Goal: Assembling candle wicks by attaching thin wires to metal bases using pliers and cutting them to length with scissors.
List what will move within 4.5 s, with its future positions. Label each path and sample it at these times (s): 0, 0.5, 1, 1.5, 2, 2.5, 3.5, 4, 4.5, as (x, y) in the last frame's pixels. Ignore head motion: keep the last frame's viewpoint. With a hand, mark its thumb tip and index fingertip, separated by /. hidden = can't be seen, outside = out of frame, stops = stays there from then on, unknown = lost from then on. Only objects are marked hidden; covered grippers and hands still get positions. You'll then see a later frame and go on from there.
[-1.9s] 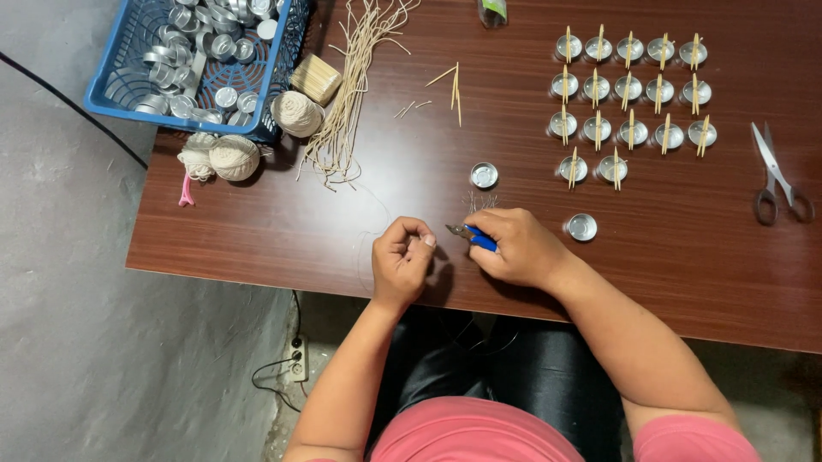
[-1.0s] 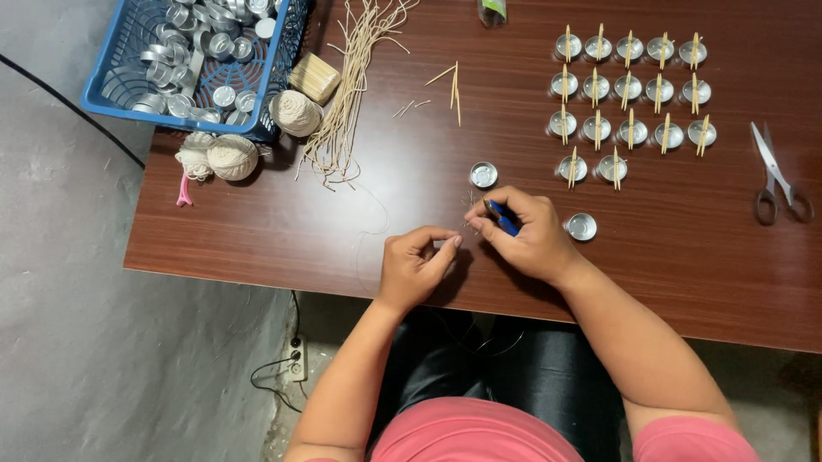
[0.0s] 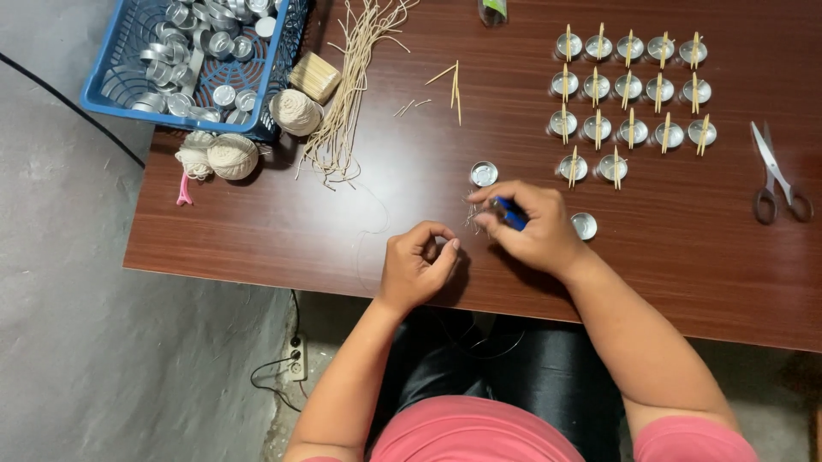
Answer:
blue-handled cutting pliers: (509, 212) (487, 232) (501, 205) (470, 238) (473, 239) (474, 239) (475, 238) (483, 229) (472, 242)
long thin wire: (443, 240) (445, 239) (427, 231) (434, 235) stops
left hand: (454, 241)/(454, 241) (454, 242)/(459, 243) (423, 220)/(439, 234) (434, 229)/(447, 241) (437, 228)/(452, 244) (438, 229)/(450, 246) (436, 228)/(447, 243) (428, 227)/(439, 239) (440, 230)/(444, 224)
right hand: (474, 215)/(483, 207) (466, 230)/(466, 229) (483, 214)/(482, 194) (465, 248)/(454, 227) (469, 248)/(456, 233) (469, 244)/(458, 232) (464, 245)/(455, 235) (477, 233)/(470, 220) (472, 247)/(468, 235)

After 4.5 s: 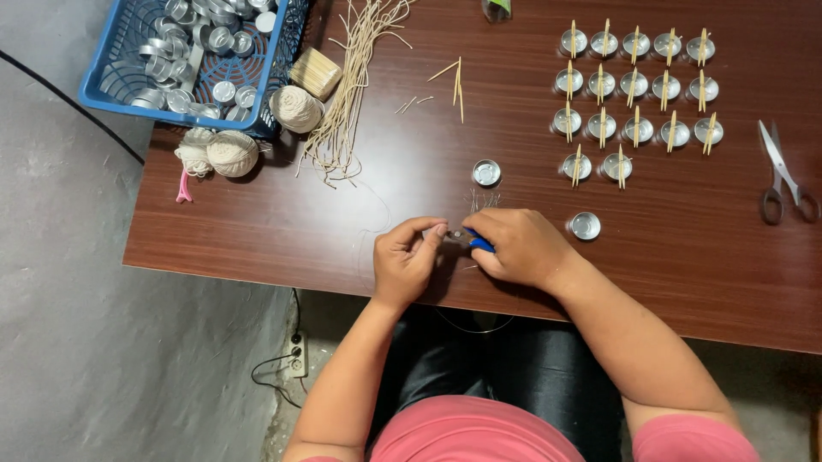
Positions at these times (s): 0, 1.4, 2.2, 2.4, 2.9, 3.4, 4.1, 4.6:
blue-handled cutting pliers: (474, 241) (524, 198) (525, 202) (525, 198) (480, 232) (476, 242) (490, 218) (509, 198)
long thin wire: (435, 232) (444, 239) (444, 238) (438, 236) (434, 233) (439, 238) (420, 232) (363, 271)
left hand: (441, 229)/(446, 223) (452, 241)/(454, 238) (446, 231)/(454, 249) (435, 223)/(448, 238) (437, 223)/(447, 231) (443, 228)/(453, 239) (409, 220)/(424, 235) (357, 211)/(320, 218)
right hand: (473, 246)/(470, 234) (499, 198)/(501, 191) (491, 198)/(499, 196) (494, 194)/(502, 184) (469, 244)/(460, 224) (466, 252)/(458, 235) (479, 229)/(472, 212) (489, 206)/(487, 192)

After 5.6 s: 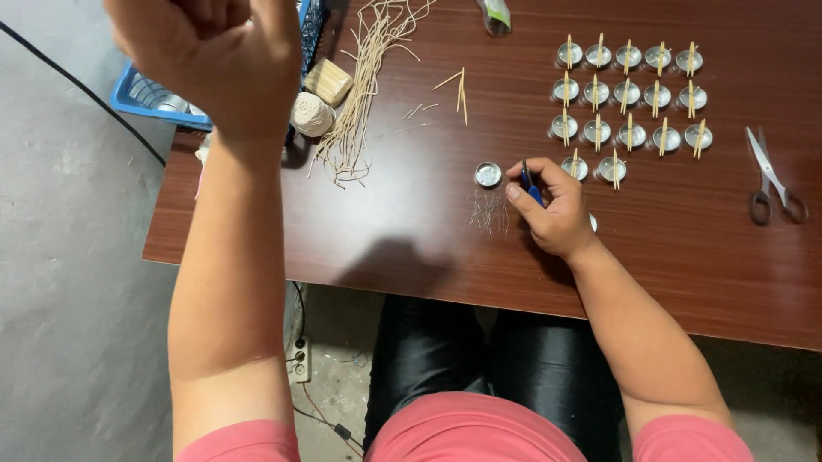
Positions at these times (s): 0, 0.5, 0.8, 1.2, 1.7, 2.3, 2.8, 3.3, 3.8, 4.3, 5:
blue-handled cutting pliers: (530, 187) (528, 188) (528, 188) (557, 171) (514, 202) (529, 193) (517, 207) (530, 196) (539, 194) (533, 196) (525, 200)
long thin wire: hidden hidden hidden (389, 204) (399, 211) (413, 193) (429, 173) (404, 173) hidden hidden hidden
right hand: (511, 189)/(511, 178) (508, 191)/(509, 179) (509, 191)/(509, 179) (533, 172)/(535, 162) (496, 212)/(505, 192) (499, 196)/(507, 185) (482, 204)/(495, 201) (493, 191)/(507, 185) (509, 185)/(515, 181) (504, 191)/(511, 184) (497, 196)/(505, 188)

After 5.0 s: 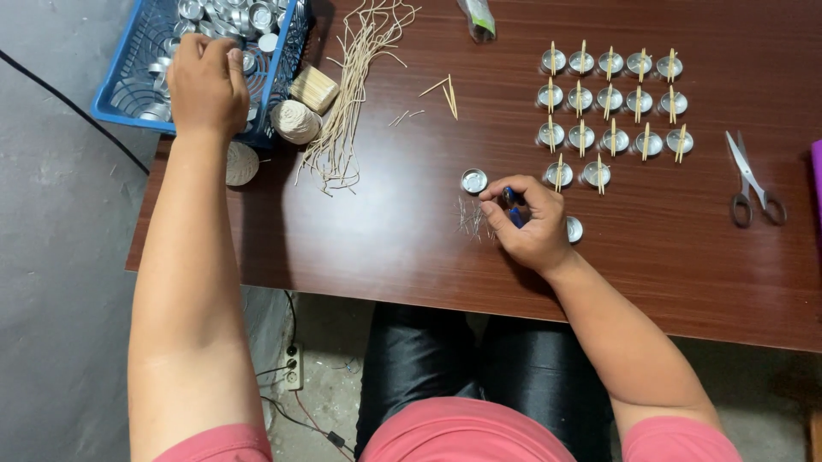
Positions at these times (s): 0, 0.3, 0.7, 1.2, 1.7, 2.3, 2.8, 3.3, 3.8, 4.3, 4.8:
blue-handled cutting pliers: (512, 205) (522, 199) (527, 196) (585, 174) (601, 176) (607, 176) (606, 180) (603, 182) (609, 180) (619, 175) (620, 172)
bunch of short wire pieces: (475, 219) (475, 219) (475, 219) (475, 219) (483, 210) (451, 203) (422, 195) (420, 192) (435, 156) (484, 131) (492, 112)
left hand: (233, 52)/(233, 49) (240, 62)/(243, 57) (433, 231)/(427, 199) (479, 227)/(455, 195) (482, 222)/(466, 208) (435, 214)/(439, 202) (402, 191)/(407, 180) (415, 215)/(406, 201) (416, 168)/(422, 173) (462, 137)/(464, 146) (472, 121)/(475, 125)
right hand: (484, 202)/(492, 193) (501, 197)/(503, 186) (527, 195)/(511, 185) (615, 168)/(585, 155) (618, 170)/(593, 156) (616, 170)/(594, 156) (611, 171)/(587, 159) (606, 174)/(584, 160) (612, 174)/(590, 159) (621, 175)/(599, 159) (620, 173)/(598, 158)

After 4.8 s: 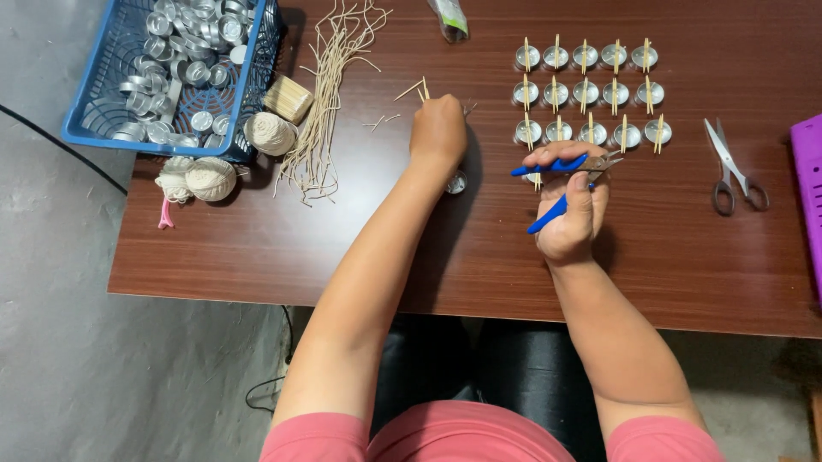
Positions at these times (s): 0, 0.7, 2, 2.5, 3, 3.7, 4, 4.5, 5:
blue-handled cutting pliers: (569, 176) (581, 167) (718, 219) (711, 232) stops
cream wick string: hidden hidden hidden hidden hidden (293, 150) (255, 109) (241, 127) (224, 151)
left hand: (448, 122)/(451, 126) (395, 145)/(397, 142) (357, 150)/(352, 136) (402, 144)/(388, 134) (349, 184)/(329, 178) (263, 142)/(263, 142) (214, 91)/(211, 102) unknown
right hand: (587, 171)/(566, 156) (597, 155)/(582, 138) (703, 217)/(738, 215) (685, 224)/(728, 207) (517, 278)/(530, 259) (500, 281)/(509, 265) (502, 282)/(511, 266) stops

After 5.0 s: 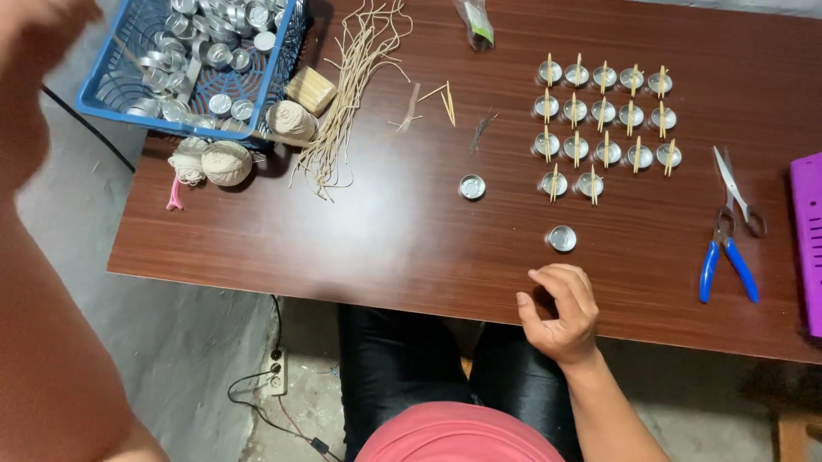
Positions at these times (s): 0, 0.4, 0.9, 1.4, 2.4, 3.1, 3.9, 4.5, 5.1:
black-handled scissors: (733, 193) (733, 193) (733, 193) (733, 193) (736, 196) (762, 183) (491, 226) (488, 184) (454, 219)
cream wick string: (263, 133) (421, 313) (430, 268) (422, 266) (401, 254) (396, 258) stops
left hand: (92, 29)/(94, 41) (357, 269)/(354, 281) (357, 206)/(369, 211) (369, 172)/(389, 190) (437, 184)/(445, 196) (425, 187)/(431, 198) (418, 190)/(427, 194) (418, 188)/(427, 193) (412, 191)/(421, 202)
right hand: (524, 291)/(533, 275) (489, 334)/(481, 324) (519, 338)/(512, 340) (493, 358)/(484, 366) (735, 214)/(736, 217) (743, 206)/(777, 177) (479, 264)/(467, 219) (480, 225)/(453, 194) (452, 256)/(454, 236)

